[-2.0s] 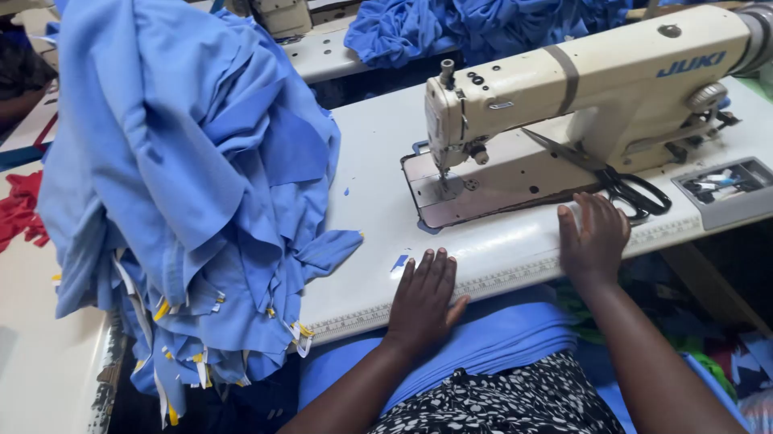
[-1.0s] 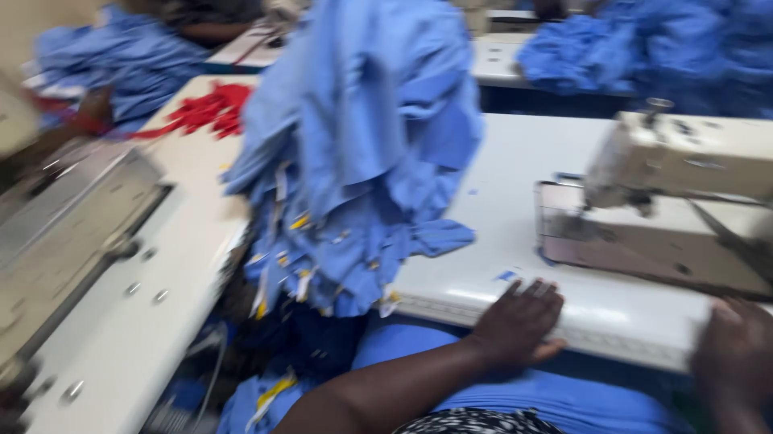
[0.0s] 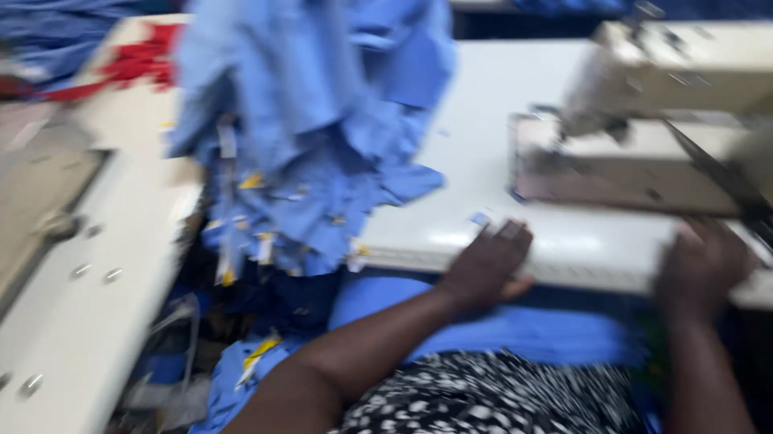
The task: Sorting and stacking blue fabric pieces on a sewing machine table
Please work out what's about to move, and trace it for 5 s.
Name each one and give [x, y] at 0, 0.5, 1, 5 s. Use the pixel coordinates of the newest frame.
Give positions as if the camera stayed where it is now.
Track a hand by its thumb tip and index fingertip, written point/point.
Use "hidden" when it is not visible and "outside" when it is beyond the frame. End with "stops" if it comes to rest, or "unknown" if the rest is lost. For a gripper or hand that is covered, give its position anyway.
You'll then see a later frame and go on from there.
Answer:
left hand: [530, 282]/[530, 237] [538, 275]/[539, 234] [528, 276]/[526, 234] [473, 289]/[488, 266]
right hand: [686, 239]/[684, 224] [546, 201]/[552, 186] [572, 212]/[575, 197] unknown

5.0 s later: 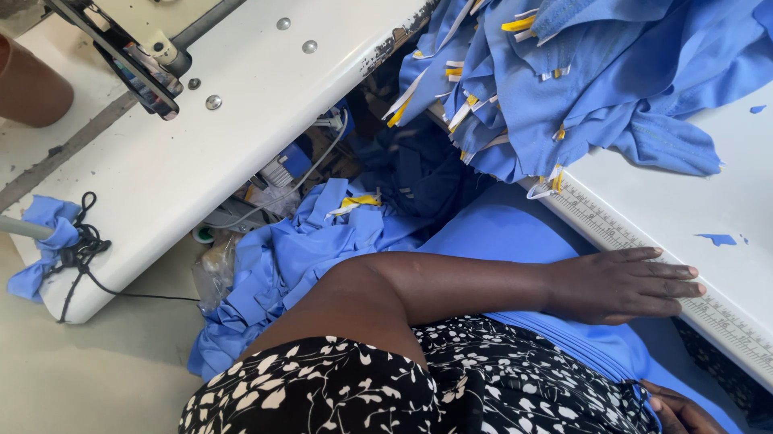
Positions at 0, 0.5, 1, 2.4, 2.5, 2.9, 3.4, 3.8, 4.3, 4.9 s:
heap of light blue garment pieces: [592, 78] [592, 78] [592, 78] [592, 78] [592, 78] [592, 78] [592, 78] [592, 78] outside outside
darker blue fabric panel: [531, 247] [531, 247] [531, 247] hidden hidden [552, 271] [742, 412] outside [663, 248] [610, 225]
left hand: [629, 316]/[676, 311] [636, 312]/[674, 309] [636, 315]/[672, 313] [650, 310]/[680, 315] [648, 309]/[678, 312] [661, 329]/[684, 321] [604, 262]/[621, 259] [695, 256]/[700, 214] outside outside

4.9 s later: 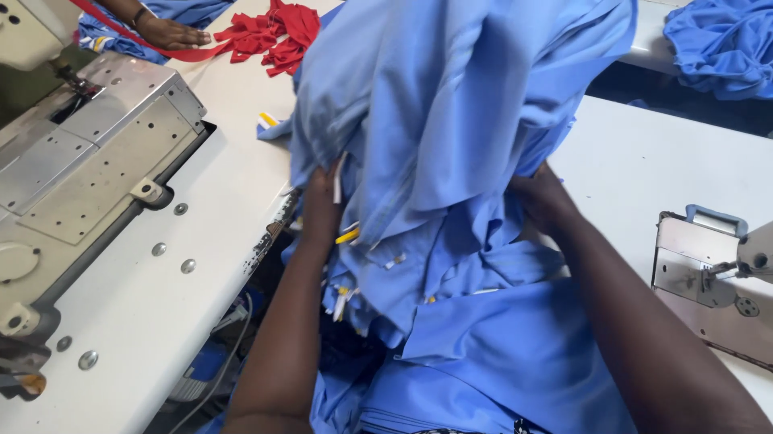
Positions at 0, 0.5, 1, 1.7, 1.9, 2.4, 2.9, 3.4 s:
heap of light blue garment pieces: [447, 145] [395, 158] [413, 213] stops
darker blue fabric panel: [507, 344] [507, 344] [534, 395] outside [706, 421] [583, 336] [535, 370] [553, 382]
light blue garment piece with seam: [459, 121] [371, 121] [385, 155] stops
left hand: [339, 147]/[341, 169] [288, 193]/[286, 189] [541, 306]/[528, 297] outside [658, 397]/[641, 375] [530, 370]/[524, 353] outside outside/[589, 431]
right hand: [493, 173]/[510, 143] [525, 237]/[530, 208] outside outside outside [666, 392]/[678, 386] unknown

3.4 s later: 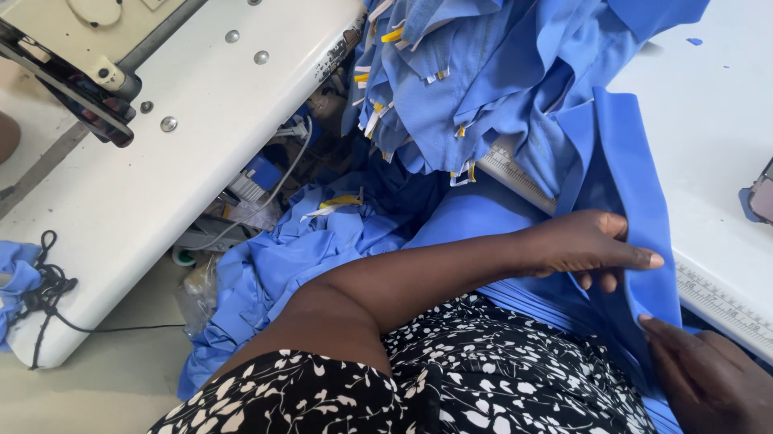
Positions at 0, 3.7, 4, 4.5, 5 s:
darker blue fabric panel: [628, 217] [717, 311] [744, 242] [757, 209] [665, 248]
left hand: [662, 262]/[651, 264] outside outside outside [675, 186]/[688, 132]
right hand: [653, 342]/[640, 319] [636, 351]/[664, 310] [680, 342]/[686, 342] [758, 425]/[748, 408] [739, 384]/[729, 361]

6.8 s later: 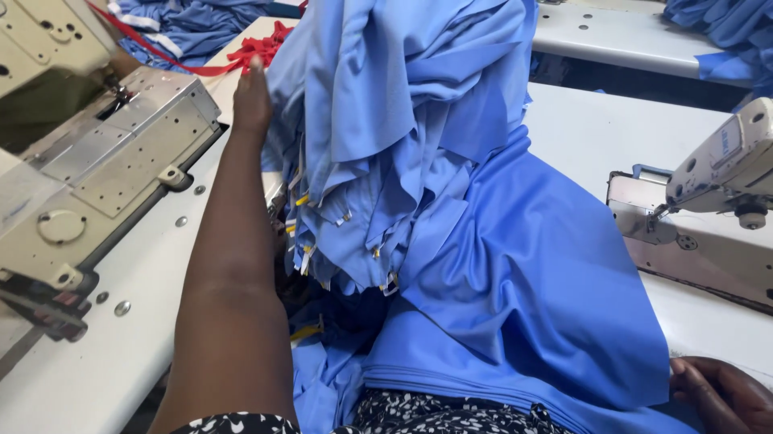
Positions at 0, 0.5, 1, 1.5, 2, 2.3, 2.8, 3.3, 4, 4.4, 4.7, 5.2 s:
heap of light blue garment pieces: [393, 133] [399, 137] [419, 135] stops
light blue garment piece with seam: [362, 84] [362, 84] [376, 98] [573, 304] [606, 418] [619, 380] [616, 363] [578, 278] [558, 310] [562, 307] [558, 284] [577, 280]
left hand: [256, 58]/[269, 82] [303, 102]/[298, 103] [383, 95]/[353, 101] outside/[590, 430] [623, 372]/[578, 368] [606, 387]/[607, 321] [575, 305]/[572, 309] [650, 157]/[625, 129] [597, 232]/[593, 227] [589, 220]/[583, 211] [570, 191]/[563, 183] [601, 189]/[591, 183]
right hand: [669, 363]/[665, 369] [622, 346]/[616, 349] [633, 357]/[628, 356] [672, 331]/[615, 360] [672, 428]/[642, 398] [644, 386]/[657, 337] [687, 367]/[697, 346] [642, 422]/[626, 400] [636, 398]/[634, 390] [635, 392]/[633, 395] [654, 390]/[649, 388] [684, 397]/[690, 406]

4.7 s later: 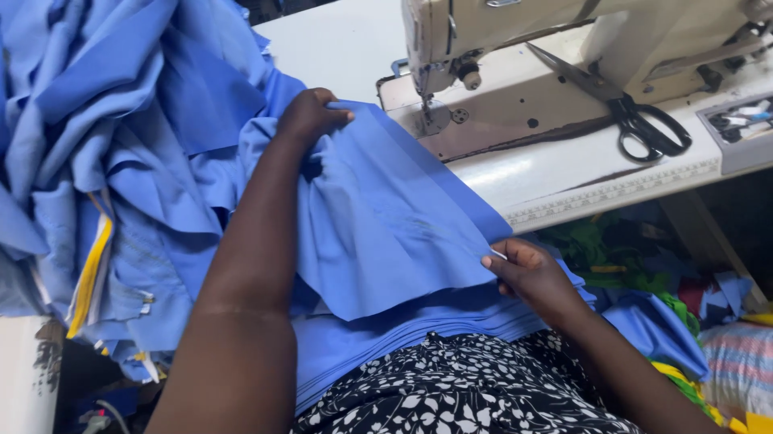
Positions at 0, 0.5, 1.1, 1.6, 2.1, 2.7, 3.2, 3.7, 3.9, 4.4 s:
darker blue fabric panel: [453, 187] [453, 187] [453, 187] [283, 104] [300, 107] [312, 84] [302, 79] [303, 76] [306, 75] [310, 70]
light blue garment piece with seam: [380, 217] [387, 208] [386, 209] [385, 226] [393, 238] [374, 215] [359, 208] stops
left hand: [349, 119]/[340, 113] [367, 104]/[354, 104] [355, 109]/[344, 106] [361, 127]/[353, 123] [405, 145]/[392, 119] [437, 175]/[423, 131] [434, 180]/[416, 137] [433, 169]/[418, 128] [434, 173]/[422, 125] [433, 166]/[427, 121]
right hand: [486, 261]/[484, 260] [507, 251]/[515, 255] [505, 245]/[517, 243] [500, 276]/[511, 274] [515, 332]/[521, 328] [522, 242]/[517, 247] [431, 113]/[423, 108] [470, 110]/[465, 96] [614, 84]/[625, 77] [670, 67]/[673, 89]

